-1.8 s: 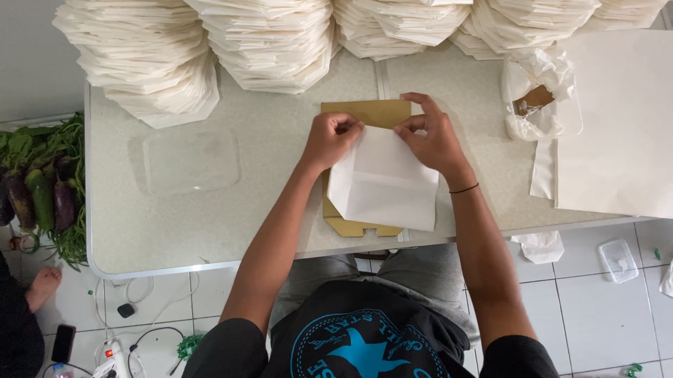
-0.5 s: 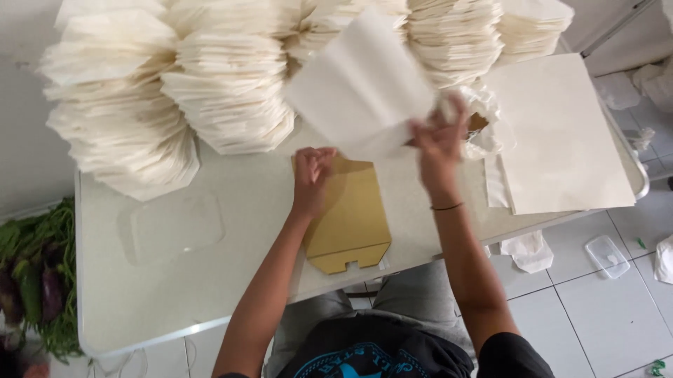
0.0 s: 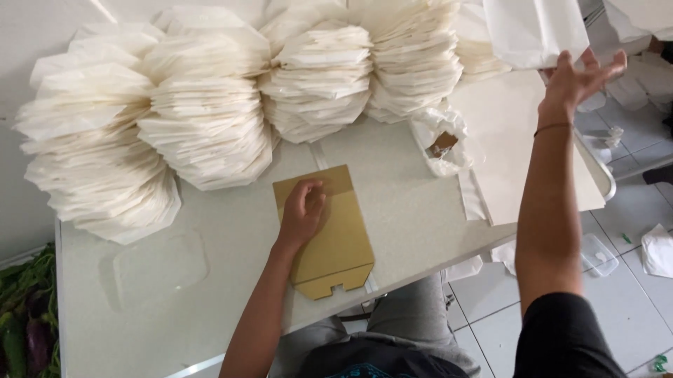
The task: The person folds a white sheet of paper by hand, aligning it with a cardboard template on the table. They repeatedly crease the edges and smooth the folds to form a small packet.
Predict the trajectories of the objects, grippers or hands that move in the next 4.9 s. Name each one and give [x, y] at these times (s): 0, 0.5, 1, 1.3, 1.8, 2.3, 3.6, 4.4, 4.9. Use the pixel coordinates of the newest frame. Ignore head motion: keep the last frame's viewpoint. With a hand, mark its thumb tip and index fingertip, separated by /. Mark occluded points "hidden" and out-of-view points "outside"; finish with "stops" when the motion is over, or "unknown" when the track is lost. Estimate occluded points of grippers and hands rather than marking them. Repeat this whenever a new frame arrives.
folded white paper packet: [534, 23] [499, 22] [489, 20] [491, 21] hidden hidden hidden hidden hidden
white paper sheet: [515, 147] [515, 147] [515, 147] [515, 147] [515, 147] [515, 147] [551, 152] [470, 239] [456, 249]
left hand: [324, 194]/[323, 185] [321, 187]/[323, 181] [322, 187]/[325, 182] [322, 187]/[325, 184] [323, 192]/[325, 190] [320, 196]/[324, 194] [321, 197]/[325, 195] [320, 205]/[325, 202] [324, 300]/[323, 272]
right hand: [562, 56]/[628, 51] [530, 40]/[575, 11] [514, 22]/[546, 14] [527, 29]/[557, 21] [524, 196]/[586, 187] [520, 204]/[580, 210] [612, 193]/[661, 187] [448, 269]/[441, 258] [442, 285]/[449, 268]

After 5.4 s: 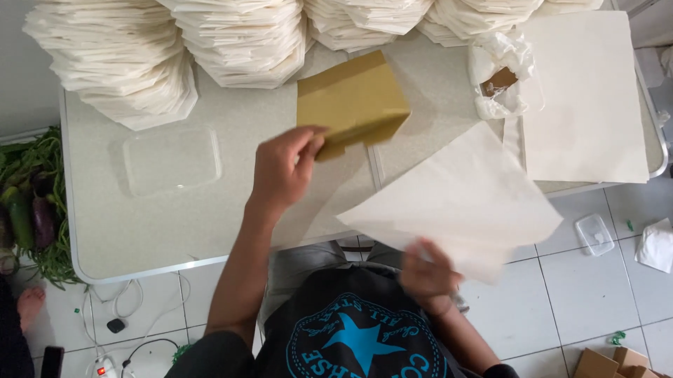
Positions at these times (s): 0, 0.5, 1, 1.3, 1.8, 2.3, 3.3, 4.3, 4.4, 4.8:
white paper sheet: [457, 202] [381, 191] [371, 189] [368, 191] [364, 169] stops
brown cardboard template: [352, 107] [351, 117] [352, 120] [355, 125] [366, 134] stops
left hand: [321, 139]/[327, 136] [328, 145]/[330, 143] [333, 157]/[336, 150] [346, 176]/[351, 168] [357, 201]/[352, 177] [344, 198]/[337, 166] stops
right hand: [437, 253]/[419, 249] [387, 296]/[368, 247] [381, 211]/[401, 165] [411, 204]/[448, 167] [402, 199]/[421, 158] [393, 200]/[415, 154] [388, 204]/[414, 156] stops

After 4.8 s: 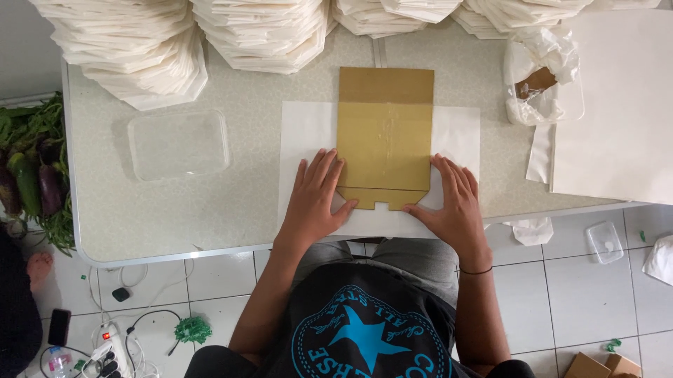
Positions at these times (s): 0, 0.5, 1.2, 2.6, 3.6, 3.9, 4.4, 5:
brown cardboard template: [385, 138] [385, 138] [385, 138] [385, 138] [384, 138] [388, 88] stops
left hand: [357, 203]/[345, 162] [355, 206]/[345, 164] [354, 206]/[345, 165] [356, 208]/[347, 167] [302, 176]/[275, 140] [329, 165]/[335, 135] [363, 153]/[362, 117] [378, 172]/[378, 124]
right hand: [401, 209]/[435, 156] [402, 210]/[432, 160] [402, 210]/[431, 160] [402, 209]/[432, 159] [461, 183]/[500, 153] [472, 166]/[475, 136] [424, 150]/[439, 112] [396, 153]/[428, 113]

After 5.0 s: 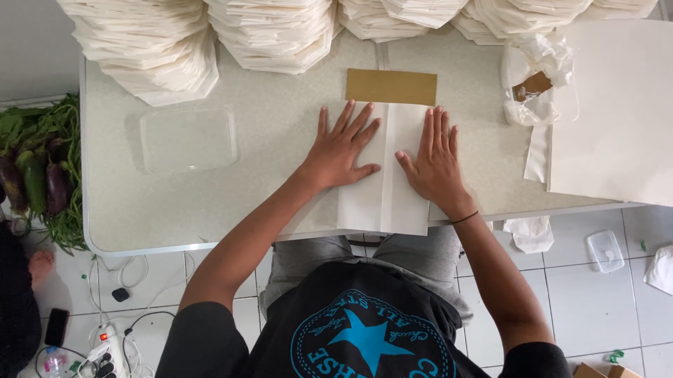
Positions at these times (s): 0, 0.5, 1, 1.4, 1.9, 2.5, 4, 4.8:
left hand: [380, 168]/[380, 122] [379, 171]/[383, 124] [377, 172]/[384, 127] [385, 156]/[386, 117] [383, 158]/[394, 122] [381, 158]/[393, 125] [383, 150]/[394, 116] [372, 168]/[365, 116]
right hand: [397, 151]/[427, 112] [385, 147]/[409, 105] [390, 140]/[407, 102] [397, 137]/[406, 100] [394, 137]/[405, 100] [406, 157]/[428, 117] [383, 166]/[395, 96] [374, 172]/[388, 96]

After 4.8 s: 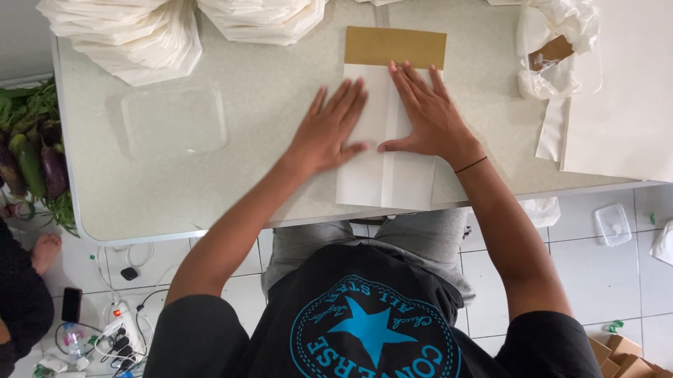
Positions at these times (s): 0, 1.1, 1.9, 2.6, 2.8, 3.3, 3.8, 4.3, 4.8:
left hand: [375, 148]/[366, 91] [377, 140]/[377, 90] [379, 141]/[378, 93] [378, 138]/[379, 89] [377, 138]/[378, 90] [377, 138]/[378, 90] [378, 138]/[383, 91] stops
right hand: [376, 152]/[392, 67] [375, 148]/[404, 75] [477, 200]/[526, 189] [534, 93]/[545, 84] [531, 94]/[538, 86] [530, 95]/[538, 90] [444, 106]/[449, 73] [393, 119]/[400, 69] [392, 117]/[399, 71]

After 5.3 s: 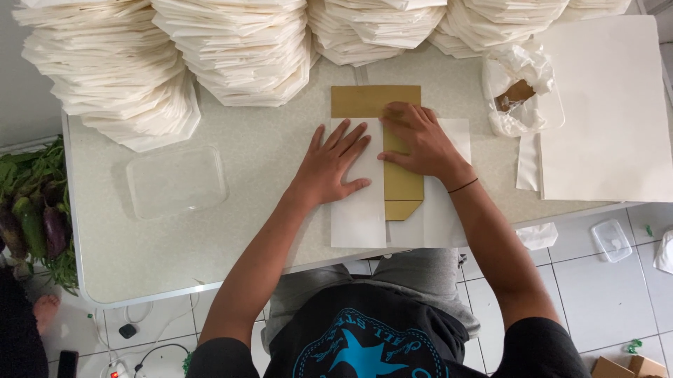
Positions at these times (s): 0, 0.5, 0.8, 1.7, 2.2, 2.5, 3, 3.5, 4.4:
right hand: [378, 157]/[380, 127] [381, 146]/[382, 127] [378, 152]/[381, 143] [379, 152]/[379, 144] [376, 152]/[379, 142] [401, 146]/[401, 136] [495, 136]/[511, 118] [497, 130]/[500, 125] [526, 136]/[482, 131]

